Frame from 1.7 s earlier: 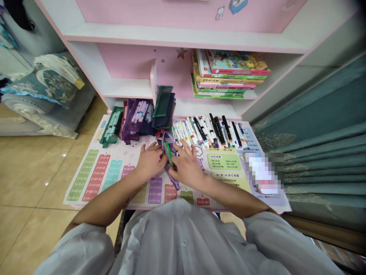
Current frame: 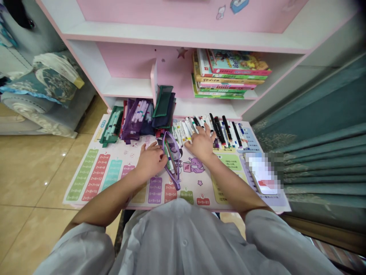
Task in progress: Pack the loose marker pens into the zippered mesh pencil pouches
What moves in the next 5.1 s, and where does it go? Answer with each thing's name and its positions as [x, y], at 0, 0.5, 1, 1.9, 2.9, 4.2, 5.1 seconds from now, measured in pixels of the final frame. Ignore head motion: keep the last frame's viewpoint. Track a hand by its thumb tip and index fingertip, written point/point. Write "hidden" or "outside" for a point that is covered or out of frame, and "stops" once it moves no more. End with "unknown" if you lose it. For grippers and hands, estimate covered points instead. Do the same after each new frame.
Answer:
white marker with yellow cap: [187, 135] [175, 151] [169, 152] [169, 158] stops
white marker pen: hidden hidden hidden [183, 135] [175, 150] [173, 154] [173, 154]
white marker pen: hidden hidden hidden hidden hidden [182, 135] [178, 147]
right hand: [188, 142]/[190, 142] [182, 163]/[184, 165] [172, 164]/[175, 165] [180, 143]/[182, 146] [182, 162]/[184, 165] [182, 144]/[185, 146] [183, 159]/[186, 163]

